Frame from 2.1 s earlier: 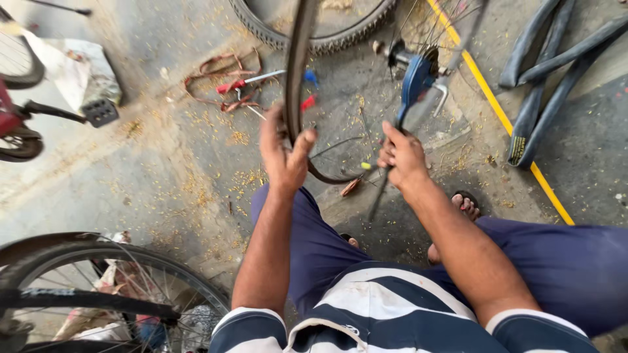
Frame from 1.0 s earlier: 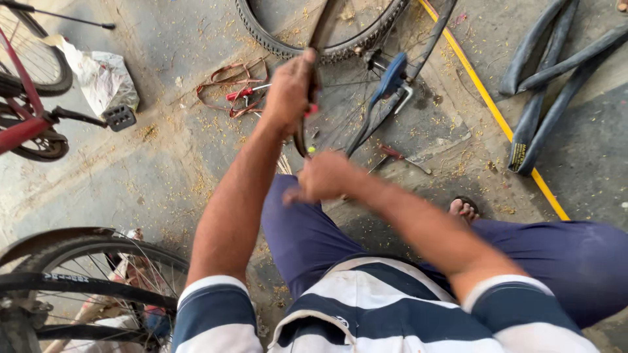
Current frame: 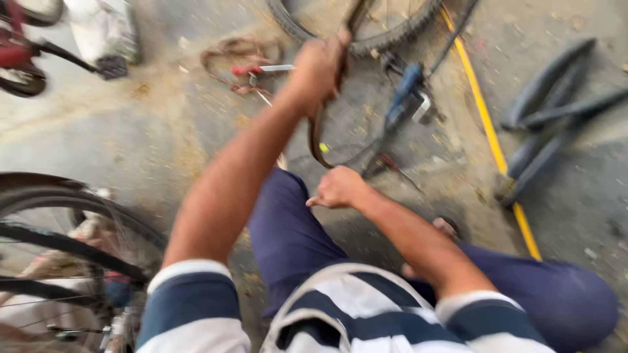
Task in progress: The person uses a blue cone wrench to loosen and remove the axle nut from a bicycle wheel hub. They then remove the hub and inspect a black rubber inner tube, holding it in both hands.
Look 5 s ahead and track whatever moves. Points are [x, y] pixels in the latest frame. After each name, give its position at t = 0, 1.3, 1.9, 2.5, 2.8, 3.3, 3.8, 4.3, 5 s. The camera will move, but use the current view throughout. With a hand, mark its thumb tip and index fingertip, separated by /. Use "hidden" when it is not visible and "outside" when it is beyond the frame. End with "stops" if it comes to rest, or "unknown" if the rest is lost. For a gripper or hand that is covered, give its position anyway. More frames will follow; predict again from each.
bare spoked bicycle wheel: [391, 63] [391, 88] [385, 83] [397, 79] [394, 75] [391, 84] [379, 77] [382, 73] [408, 65]
blue wrench with long black handle: [404, 92] [403, 110] [396, 105] [404, 109] [401, 106] [413, 101] [388, 98] [406, 87] [437, 84]
left hand: [342, 25]/[342, 59] [343, 63]/[343, 53] [323, 54]/[327, 82] [351, 37]/[350, 65] [353, 28]/[350, 64] [342, 68]/[343, 93] [314, 54]/[315, 57] [311, 94]/[321, 120] [339, 102]/[345, 112]
right hand: [298, 209]/[328, 194] [320, 222]/[339, 207] [283, 230]/[320, 207] [304, 224]/[324, 200] [329, 230]/[350, 207] [316, 189]/[349, 188] [302, 208]/[318, 210] [322, 188]/[344, 189] [342, 171]/[370, 176]

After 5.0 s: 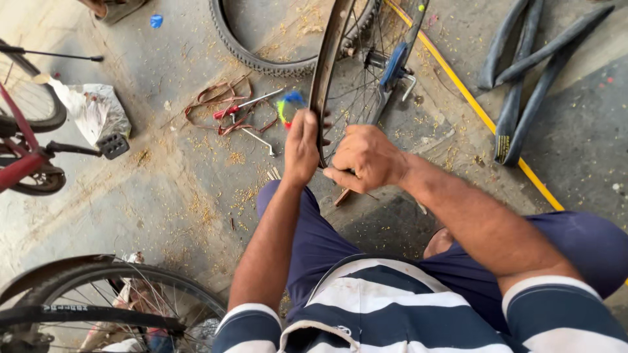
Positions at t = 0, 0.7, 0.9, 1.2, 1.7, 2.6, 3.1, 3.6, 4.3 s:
bare spoked bicycle wheel: [367, 57] [365, 58] [359, 67] [356, 72] [347, 71] [378, 79] [381, 74] [378, 69] [382, 66]
blue wrench with long black handle: [394, 69] [391, 67] [384, 74] [379, 93] [373, 86] [382, 112] [387, 105] [382, 102] [384, 100]
left hand: [312, 112]/[322, 119] [311, 122]/[326, 120] [300, 117]/[319, 135] [291, 79]/[310, 97] [278, 109]/[297, 121] [311, 99]/[302, 108] [314, 81]/[300, 89] [315, 72]/[300, 80] [321, 66]/[306, 72]
right hand: [330, 177]/[358, 173] [342, 183]/[362, 182] [337, 194]/[353, 194] [368, 214]/[374, 214] [352, 213]/[360, 211] [397, 112]/[391, 120] [402, 115]/[401, 119] [398, 121]/[387, 130] [391, 119]/[389, 120]

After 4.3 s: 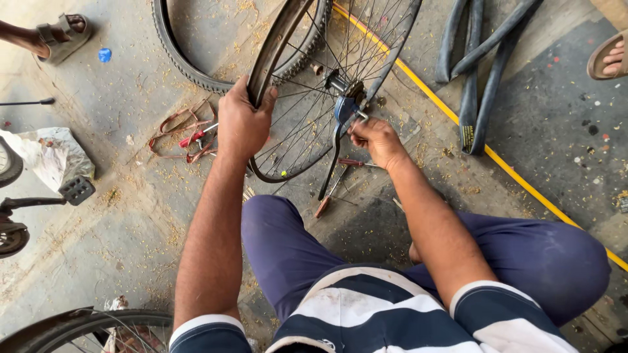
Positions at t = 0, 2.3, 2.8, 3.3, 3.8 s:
bare spoked bicycle wheel: [334, 80] hidden hidden [306, 89] [305, 91]
blue wrench with long black handle: [344, 110] [352, 133] stops
thin loose wire spoke: hidden [344, 222] [356, 171] hidden hidden
right hand: [356, 126]/[355, 126] [329, 217]/[320, 214] [335, 152]/[334, 153] [353, 105]/[348, 95] [347, 98]/[342, 91]

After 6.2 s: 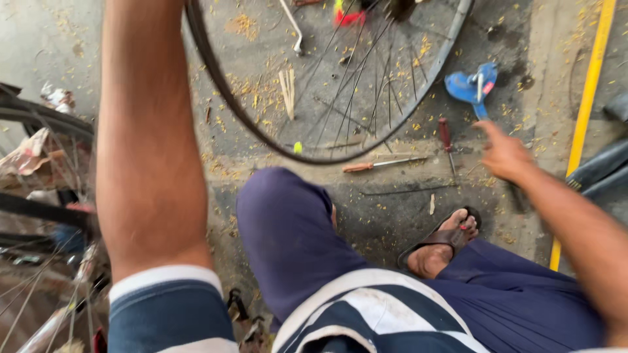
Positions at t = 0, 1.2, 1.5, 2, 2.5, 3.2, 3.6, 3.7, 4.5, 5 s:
bare spoked bicycle wheel: [348, 34] [376, 83] stops
blue wrench with long black handle: [474, 90] [393, 111] [395, 119] [392, 111] [393, 117] [389, 113] [394, 135] [394, 143] [387, 115] [384, 124]
left hand: outside [271, 115]/[272, 119] [272, 116]/[272, 120] [273, 115]/[272, 119] [272, 115]/[272, 119] [274, 113]/[269, 114] [387, 129]/[394, 124] [413, 121]/[429, 106] [356, 125]/[351, 59] [354, 133]/[355, 65]
right hand: [479, 149]/[478, 121] [405, 158]/[405, 172] [404, 162]/[405, 174] [403, 155]/[401, 165] [398, 164]/[395, 173] [393, 154]/[391, 161] [392, 153]/[390, 159] [392, 152]/[391, 159] [394, 155]/[392, 161] [392, 162]/[390, 168]

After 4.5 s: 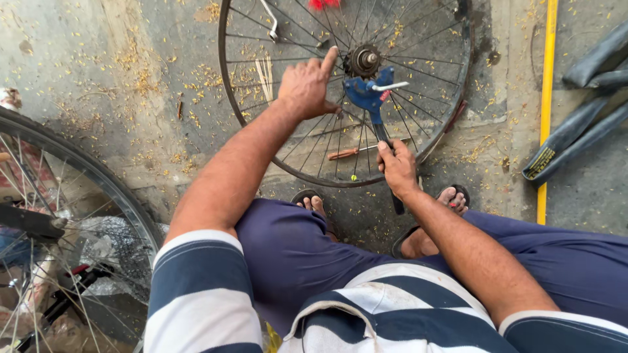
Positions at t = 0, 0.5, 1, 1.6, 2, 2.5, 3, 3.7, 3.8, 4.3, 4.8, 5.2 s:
blue wrench with long black handle: [368, 94] [365, 105] [361, 100] [361, 91] [361, 76] [357, 84] [365, 91] [364, 91] [363, 90] [365, 91] [368, 83] [371, 83]
left hand: [336, 112]/[327, 44] [334, 122]/[331, 51] [334, 123]/[330, 55] [333, 120]/[330, 56] [334, 109]/[330, 44] [340, 65]/[356, 49] [361, 70]/[355, 70] [362, 69]/[364, 60] [357, 70]/[363, 60] [361, 75]/[362, 70] [262, 124]/[240, 121] [230, 89]/[217, 81]
right hand: [377, 138]/[375, 144] [375, 145]/[374, 152] [373, 143]/[373, 150] [371, 133]/[369, 142] [369, 114]/[366, 128] [365, 125]/[367, 138] [371, 131]/[374, 147] [370, 129]/[372, 144] [370, 128]/[372, 143] [372, 124]/[374, 138] [379, 122]/[377, 133] [390, 119]/[393, 133]

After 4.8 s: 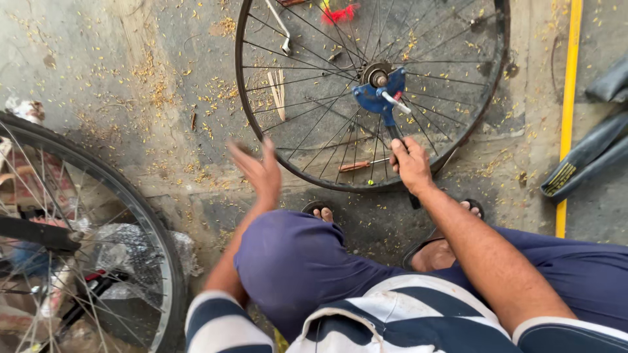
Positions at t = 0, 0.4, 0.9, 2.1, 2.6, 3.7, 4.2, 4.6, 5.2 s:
bare spoked bicycle wheel: [373, 71] [371, 69] [369, 65] [364, 64] [363, 60] [363, 57] [355, 65] [350, 67] [349, 66]
blue wrench with long black handle: [380, 97] [383, 96] [384, 91] [379, 89] [380, 84] [380, 80] [368, 89] [364, 94] [362, 92]
left hand: [273, 137]/[251, 134] [242, 103]/[229, 94] [245, 101]/[243, 99] [212, 85]/[213, 83] [255, 123]/[256, 124] [292, 147]/[291, 148] [327, 172]/[317, 128] [219, 16]/outside [265, 70]/[242, 25]
right hand: [391, 136]/[388, 147] [402, 133]/[405, 147] [402, 129]/[405, 142] [402, 126]/[407, 137] [405, 122]/[410, 132] [400, 123]/[403, 133] [391, 127]/[396, 139] [390, 129]/[395, 134] [389, 131]/[392, 138]

